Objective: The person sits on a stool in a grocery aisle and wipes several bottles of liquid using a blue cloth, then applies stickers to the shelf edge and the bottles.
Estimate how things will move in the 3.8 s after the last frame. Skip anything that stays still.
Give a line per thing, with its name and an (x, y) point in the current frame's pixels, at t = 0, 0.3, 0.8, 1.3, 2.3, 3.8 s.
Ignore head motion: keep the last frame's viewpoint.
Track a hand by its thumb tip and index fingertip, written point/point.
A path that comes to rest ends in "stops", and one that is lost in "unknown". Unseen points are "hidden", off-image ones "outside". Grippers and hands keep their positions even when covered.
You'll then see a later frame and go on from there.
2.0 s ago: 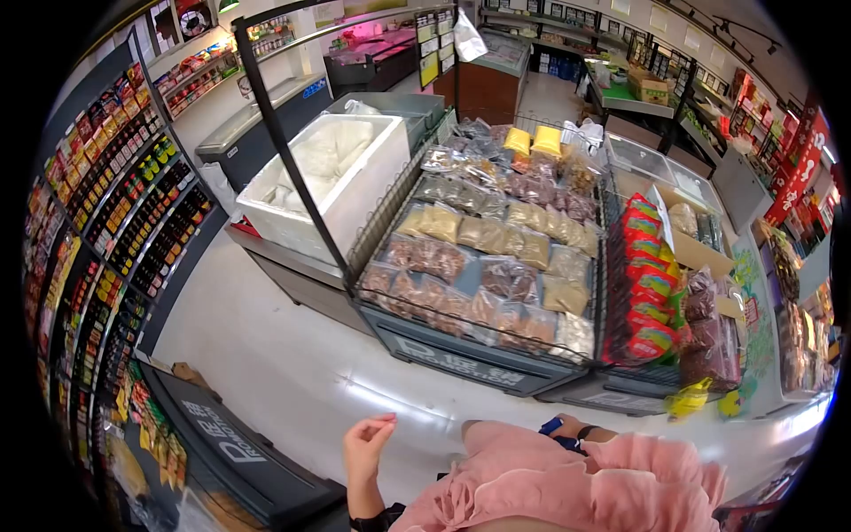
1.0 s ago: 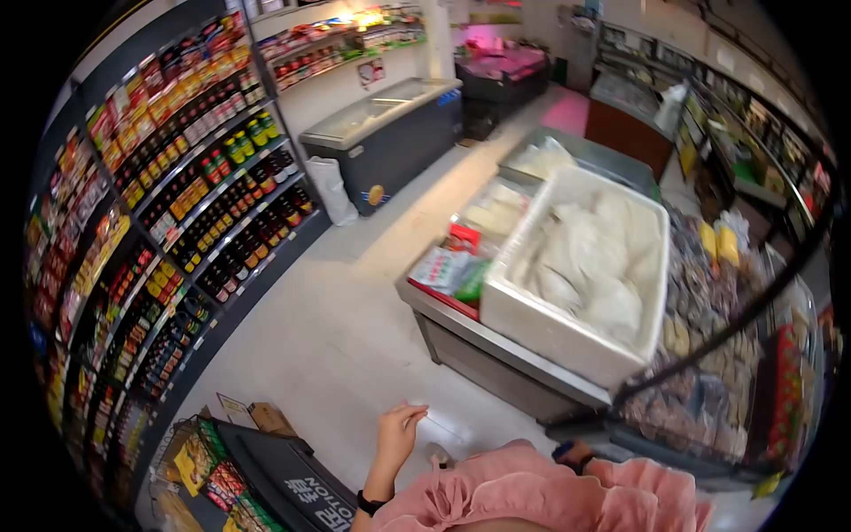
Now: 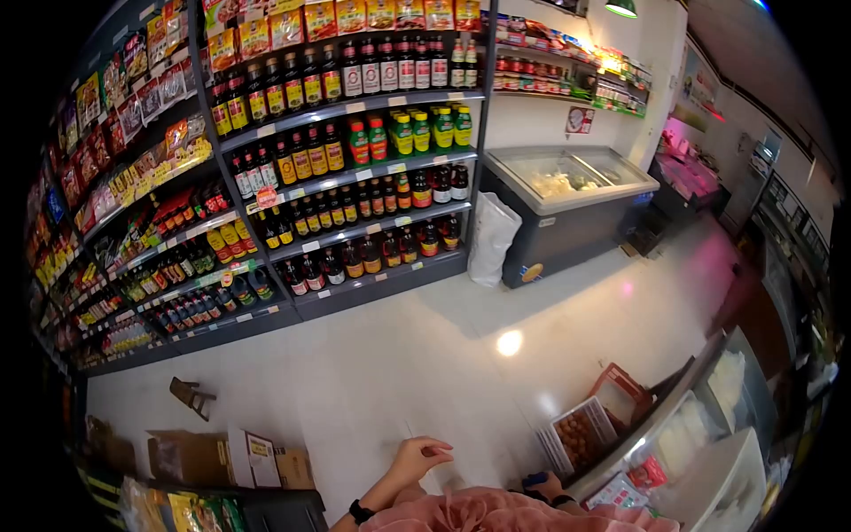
blue cloth: (535, 481) (490, 440) (420, 363) (281, 283) (205, 333) hidden
left hand: (448, 452)/(449, 445) (371, 352)/(374, 348) (260, 303)/(256, 303) (187, 287)/(184, 283) (113, 307)/(113, 305) (137, 347)/(136, 344)
right hand: (525, 486)/(538, 472) (485, 450)/(502, 434) (407, 374)/(418, 363) (275, 287)/(280, 276) (200, 336)/(207, 326) (170, 382)/(174, 380)

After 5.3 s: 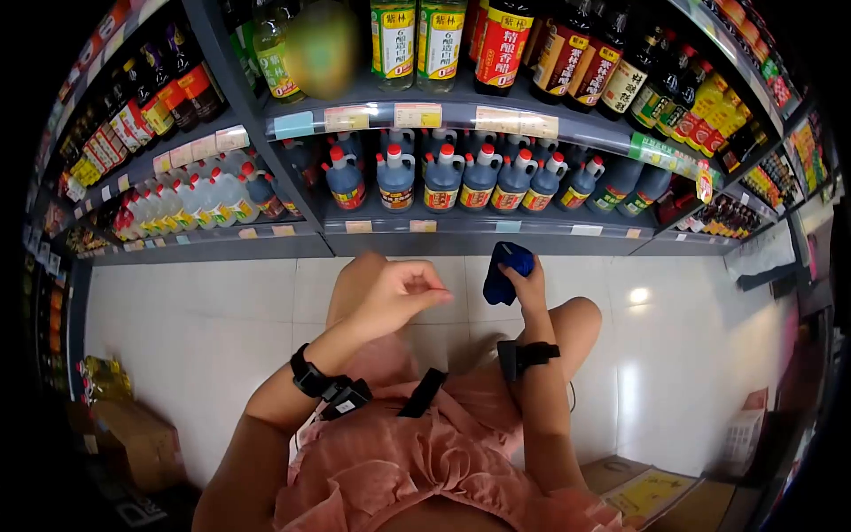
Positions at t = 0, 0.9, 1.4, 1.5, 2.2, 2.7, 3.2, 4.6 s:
blue cloth: (505, 271) (499, 220) (494, 224) (489, 220) (486, 216) (489, 219) (494, 221) (498, 222)
left hand: (447, 295)/(442, 292) (429, 173)/(420, 191) (431, 178)/(427, 171) (433, 180)/(424, 171) (433, 173)/(421, 165) (433, 174)/(437, 160) (430, 155)/(438, 170) (444, 186)/(448, 153)
right hand: (501, 263)/(515, 249) (512, 194)/(487, 189) (514, 196)/(473, 199) (508, 198)/(467, 195) (508, 193)/(460, 192) (513, 190)/(467, 195) (516, 192)/(474, 195) (521, 193)/(482, 194)

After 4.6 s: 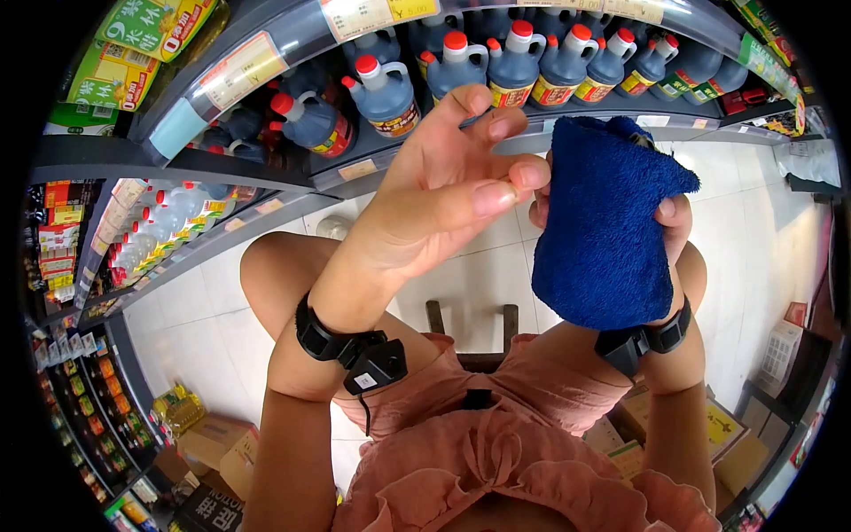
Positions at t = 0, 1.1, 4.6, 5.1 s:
blue cloth: (608, 222) (610, 213) hidden (568, 199)
left hand: (501, 200)/(485, 87) (422, 126)/(443, 156) unknown
right hand: (665, 181)/(557, 140) (646, 183)/(574, 142) unknown

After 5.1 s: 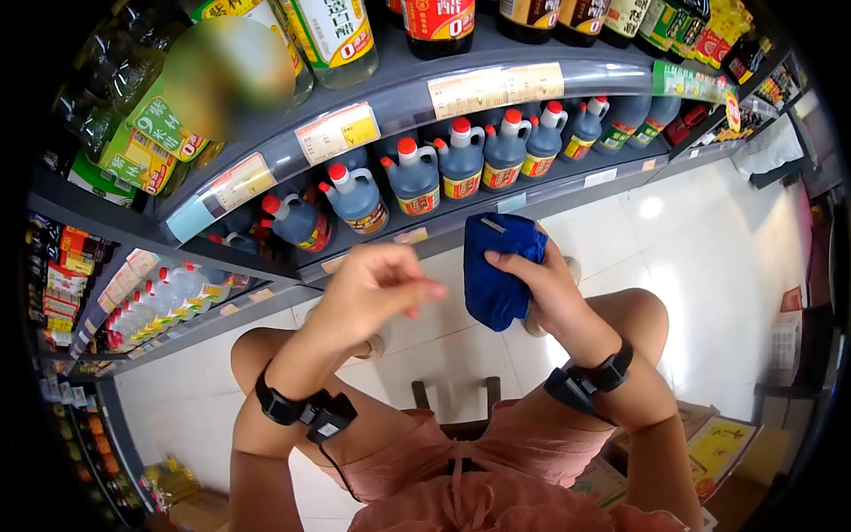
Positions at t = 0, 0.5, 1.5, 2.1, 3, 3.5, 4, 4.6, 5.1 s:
blue cloth: (499, 269) (508, 249) (212, 217) (172, 261) (620, 91) (652, 87) (755, 250) (757, 291) (638, 202)
left hand: (441, 286)/(429, 297) (314, 193)/(323, 182) (105, 263)/(89, 261) (87, 177)/(93, 173) (89, 185)/(94, 176) (89, 180)/(95, 180) (93, 172)/(100, 170) (96, 166)/(102, 158) (90, 172)/(98, 166)
right hand: (493, 251)/(496, 224) (503, 244)/(517, 202) (233, 223)/(192, 189) (186, 245)/(176, 232) (616, 92)/(635, 64) (647, 81)/(666, 65) (786, 235)/(751, 198) (793, 293)/(757, 249) (682, 190)/(625, 167)

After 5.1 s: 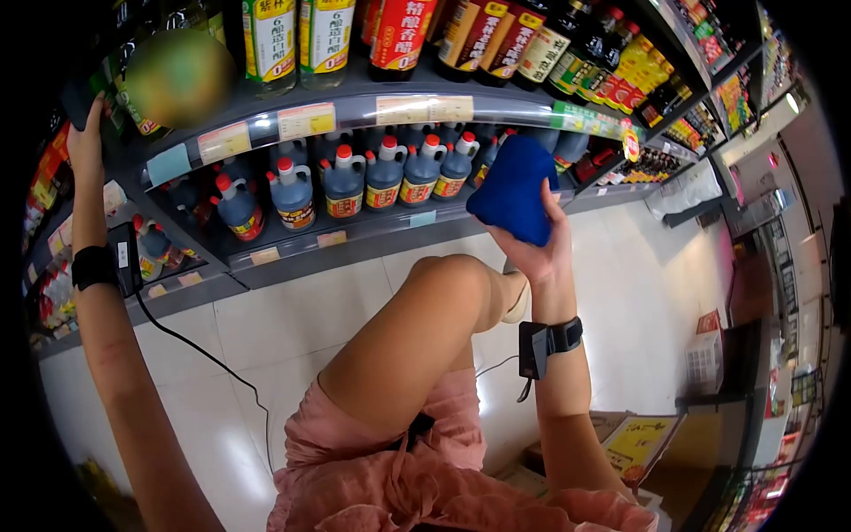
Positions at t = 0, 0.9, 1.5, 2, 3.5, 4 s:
blue cloth: (516, 190) (477, 170) (528, 143) (518, 97) (563, 125) (491, 112)
left hand: (98, 94)/(102, 93) (96, 100)/(96, 101) (91, 110)/(92, 104) (100, 99)/(90, 100) (94, 104)/(81, 110) (101, 96)/(88, 101)
right hand: (550, 179)/(509, 167) (496, 160)/(463, 155) (547, 123)/(539, 124) (507, 84)/(535, 92) (557, 107)/(582, 118) (481, 118)/(512, 92)

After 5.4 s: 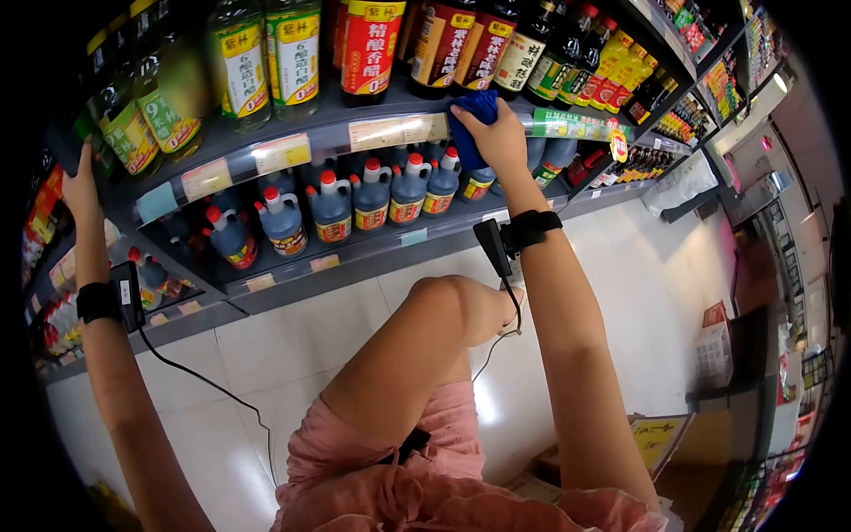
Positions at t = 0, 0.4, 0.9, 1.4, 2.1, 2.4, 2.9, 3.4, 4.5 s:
blue cloth: (472, 125) (428, 121) (346, 129) (456, 119) (519, 117) (518, 118) (520, 114) (522, 116) (525, 121)
left hand: (88, 138)/(88, 143) (91, 134)/(93, 137) (90, 137)/(91, 141) (90, 139)/(92, 144) (268, 218)/(274, 167) (317, 175)/(333, 127) (327, 169)/(342, 125) (348, 167)/(359, 122) (323, 153)/(324, 126)
right hand: (455, 107)/(482, 106) (407, 112)/(446, 101) (331, 131)/(365, 99) (434, 107)/(470, 95) (506, 111)/(534, 101) (505, 111)/(531, 100) (506, 109)/(525, 95) (506, 111)/(529, 92) (499, 111)/(532, 104)

